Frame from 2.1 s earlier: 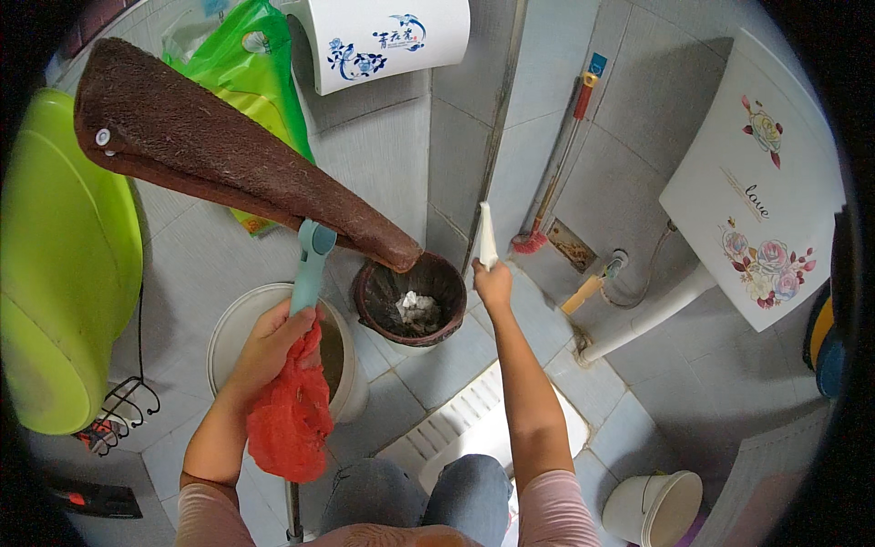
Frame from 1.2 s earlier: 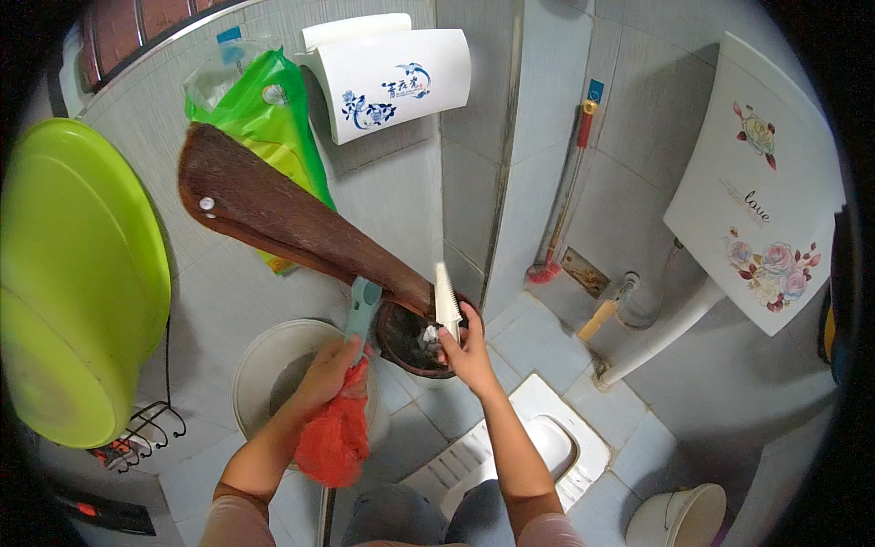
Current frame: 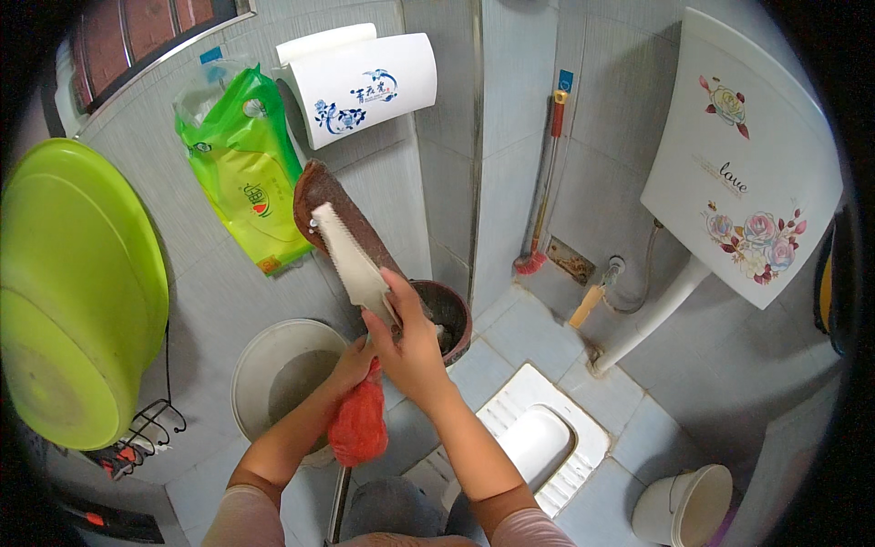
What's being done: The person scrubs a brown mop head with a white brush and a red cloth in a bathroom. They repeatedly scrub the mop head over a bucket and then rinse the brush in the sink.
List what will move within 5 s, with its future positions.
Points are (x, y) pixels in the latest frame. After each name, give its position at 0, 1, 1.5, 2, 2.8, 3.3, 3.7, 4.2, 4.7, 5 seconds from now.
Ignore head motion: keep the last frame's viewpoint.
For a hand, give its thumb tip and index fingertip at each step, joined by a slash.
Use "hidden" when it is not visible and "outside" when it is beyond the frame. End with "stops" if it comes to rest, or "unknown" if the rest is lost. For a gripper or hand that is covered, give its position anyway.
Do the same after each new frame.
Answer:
flat mop with brown pad: (362, 239) (358, 243) (365, 249) (367, 243) (347, 234) (368, 254) (369, 251) (385, 256) (363, 257) (380, 264)
white comb brush: (355, 267) (393, 249) (396, 254) (392, 251) (382, 253) (405, 255) (418, 257) (364, 245) (393, 268) (365, 261)
right hand: (374, 314)/(392, 275) (388, 279)/(416, 243) (396, 285)/(406, 261) (387, 278)/(392, 261) (387, 311)/(383, 279) (434, 301)/(418, 275) (430, 304)/(447, 266) (359, 294)/(371, 269) (391, 297)/(396, 284) (363, 300)/(373, 280)

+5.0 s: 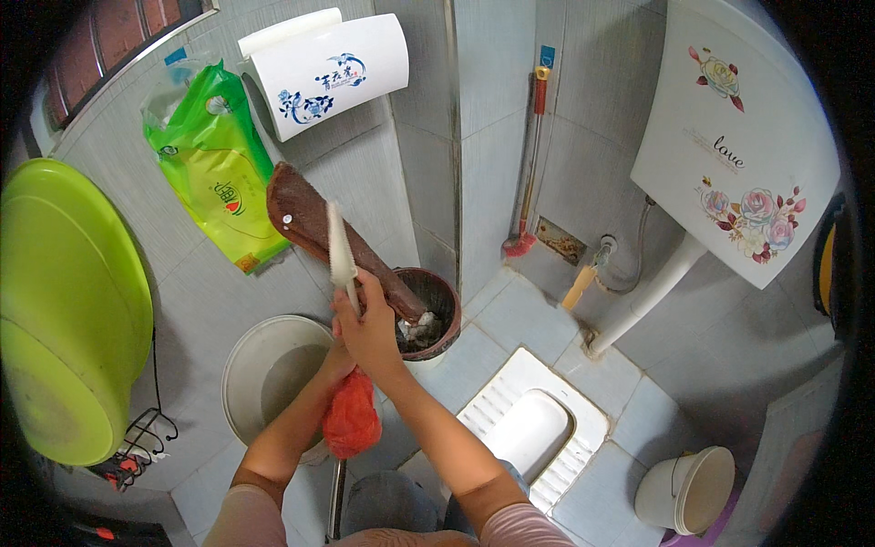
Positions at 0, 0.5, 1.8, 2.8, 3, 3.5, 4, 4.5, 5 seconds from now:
flat mop with brown pad: (358, 254) (349, 250) (355, 243) (341, 247) (346, 249) (347, 242) (347, 236) (315, 229) (340, 230)
white comb brush: (340, 253) (375, 268) (404, 268) (371, 265) (403, 281) (370, 219) (361, 203) (319, 210) (353, 224)
left hand: (370, 325)/(371, 329) (363, 322)/(370, 330) (366, 316)/(369, 334) (363, 324)/(365, 337) (365, 321)/(371, 339) (368, 324)/(372, 341) (375, 322)/(379, 340) (369, 325)/(373, 338) (382, 331)/(384, 341)
right hand: (341, 293)/(350, 273) (367, 295)/(375, 285) (399, 290)/(411, 281) (377, 293)/(377, 284) (401, 297)/(403, 294) (375, 254)/(388, 219) (368, 233)/(374, 210) (333, 257)/(331, 241) (356, 276)/(353, 256)

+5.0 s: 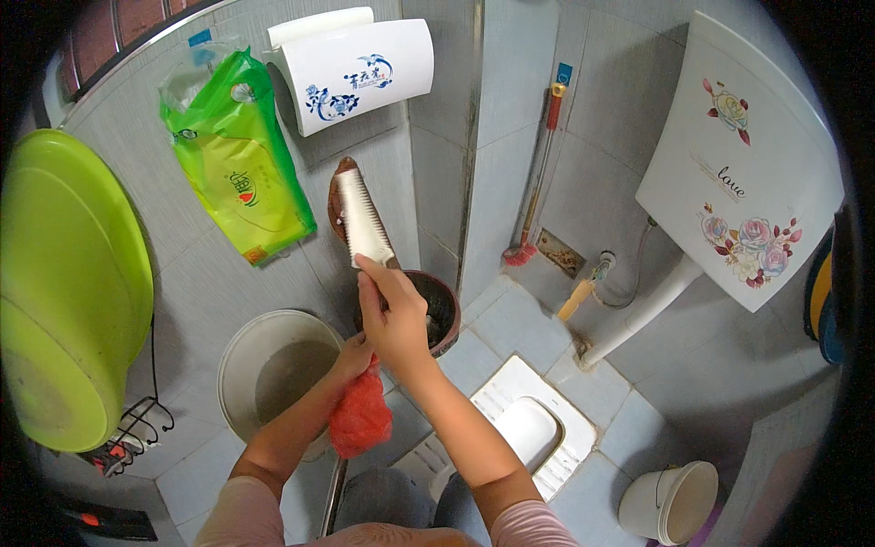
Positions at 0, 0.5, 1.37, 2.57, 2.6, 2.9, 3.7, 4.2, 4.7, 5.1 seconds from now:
flat mop with brown pad: (342, 230) (327, 233) (339, 247) (336, 255) (333, 256) (332, 254) (330, 259) (328, 261) stops
white comb brush: (365, 226) (349, 230) (369, 261) (410, 303) (404, 303) (406, 309) (385, 309) (396, 310) (399, 311) (387, 313)
red plastic bag: (361, 414) (353, 417) (347, 415) (329, 411) (327, 411) (325, 412) (321, 417) stops
left hand: (378, 332)/(379, 342) (369, 333)/(373, 347) (361, 326)/(367, 344) (336, 323)/(347, 341) (334, 323)/(345, 341) (336, 322)/(346, 342) (329, 323)/(341, 341) (325, 325)/(339, 342) (322, 327)/(338, 344) (320, 329)/(334, 347)
right hand: (365, 277)/(364, 258) (349, 282)/(346, 264) (374, 288)/(391, 262) (397, 326)/(414, 308) (398, 327)/(415, 309) (401, 332)/(419, 314) (381, 344)/(399, 321) (390, 338)/(410, 316) (391, 341)/(412, 320) (380, 346)/(401, 324)

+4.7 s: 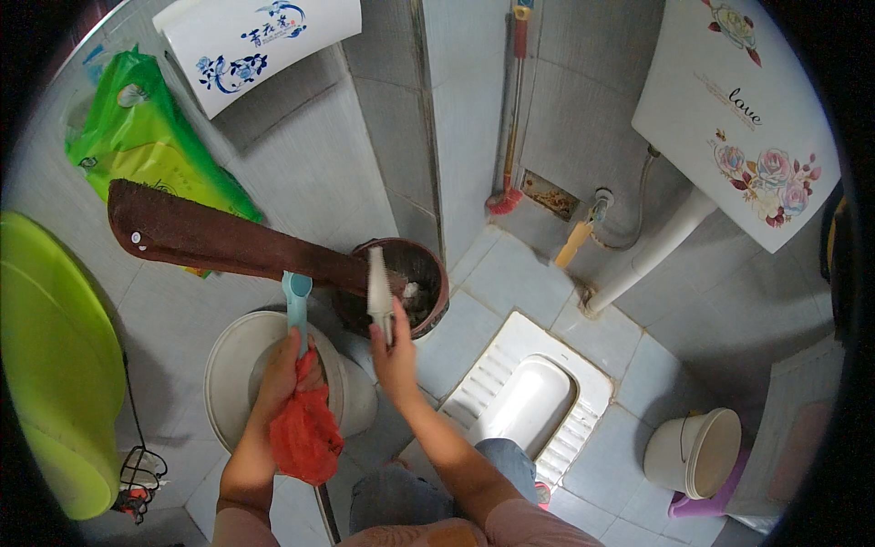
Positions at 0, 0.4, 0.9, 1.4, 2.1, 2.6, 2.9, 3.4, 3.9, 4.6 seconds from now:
flat mop with brown pad: (280, 254) (278, 257) (277, 259) (270, 263) (261, 265) (265, 265) (270, 264) (267, 272) (261, 277) (252, 283)
white comb brush: (379, 290) (364, 296) (392, 294) (361, 291) (377, 266) (377, 299) (373, 297) (404, 291) stops
red plastic bag: (305, 432) (302, 435) (301, 438) (298, 443) (294, 439) (295, 447) (297, 444) (292, 450) (288, 452) (282, 456)
left hand: (291, 329)/(312, 344) (288, 332)/(308, 349) (285, 333)/(308, 349) (280, 341)/(301, 356) (270, 341)/(293, 355) (271, 343)/(296, 358) (274, 342)/(297, 358) (268, 346)/(293, 363) unknown
right hand: (375, 326)/(395, 298) (363, 335)/(382, 305) (388, 320)/(405, 296) (366, 323)/(382, 289) (389, 288)/(390, 256) (378, 332)/(393, 305) (372, 330)/(390, 302) (403, 317)/(419, 293) (398, 320)/(411, 291) (405, 326)/(417, 296)

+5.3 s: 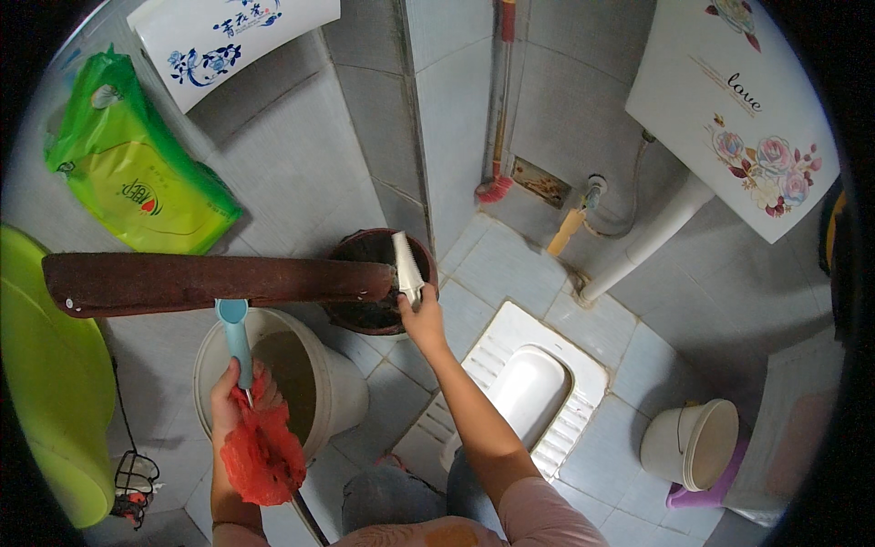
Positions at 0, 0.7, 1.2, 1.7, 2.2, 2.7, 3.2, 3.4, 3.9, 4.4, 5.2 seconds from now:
flat mop with brown pad: (230, 279) (207, 276) (210, 286) (207, 292) (199, 296) (202, 295) stops
white comb brush: (407, 268) (414, 288) (421, 273) (420, 251) (425, 240) (384, 267) (386, 274) (379, 271) (361, 276) (385, 273) (408, 268)
red plastic bag: (261, 447) (232, 422) (232, 423) (228, 429) (223, 432) (228, 425) (233, 420) (234, 420) (241, 420) (238, 424) (233, 420)
left hand: (229, 354)/(255, 369) (210, 318)/(214, 311) (216, 315)/(218, 315) (209, 321)/(209, 324) (200, 324)/(201, 327) (208, 321)/(210, 332) (212, 314)/(215, 329) (212, 313)/(213, 329) (220, 317)/(223, 331) (217, 318)/(220, 331) (212, 318)/(214, 331)
right hand: (403, 295)/(418, 282) (432, 323)/(433, 310) (401, 283)/(395, 298) (391, 277)/(384, 262) (401, 261)/(401, 264) (383, 299)/(394, 279) (386, 312)/(402, 277) (386, 309)/(397, 272) (381, 297)/(372, 267) (403, 291)/(391, 264) (408, 292)/(423, 265)

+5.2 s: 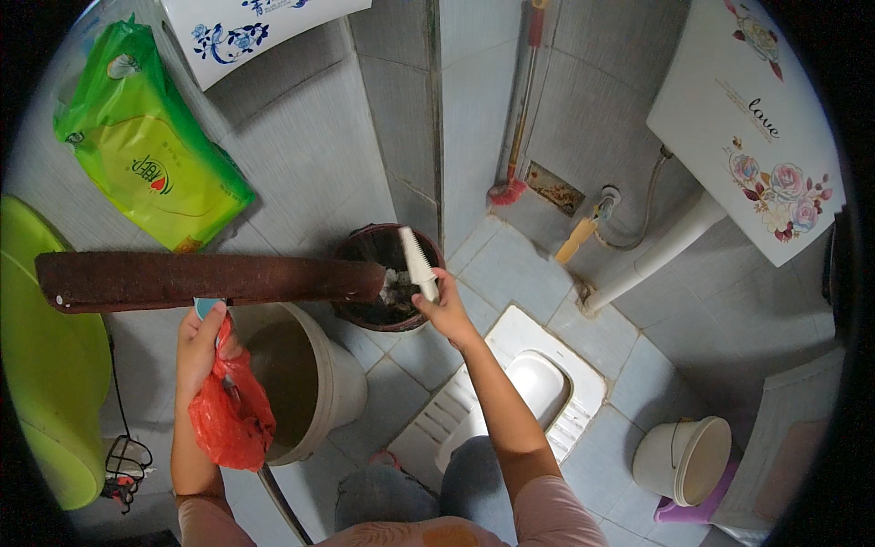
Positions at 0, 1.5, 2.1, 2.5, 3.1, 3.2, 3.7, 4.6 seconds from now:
white comb brush: (418, 265) (406, 233) (412, 240) (411, 243) (413, 238) (402, 249) (412, 244) (413, 241)
right hand: (417, 289)/(433, 263) (390, 255)/(390, 260) (394, 263)/(389, 264) (406, 266)/(410, 268) (395, 258)/(392, 263) (386, 260)/(385, 263) (400, 267)/(399, 266) (387, 275)/(388, 262)

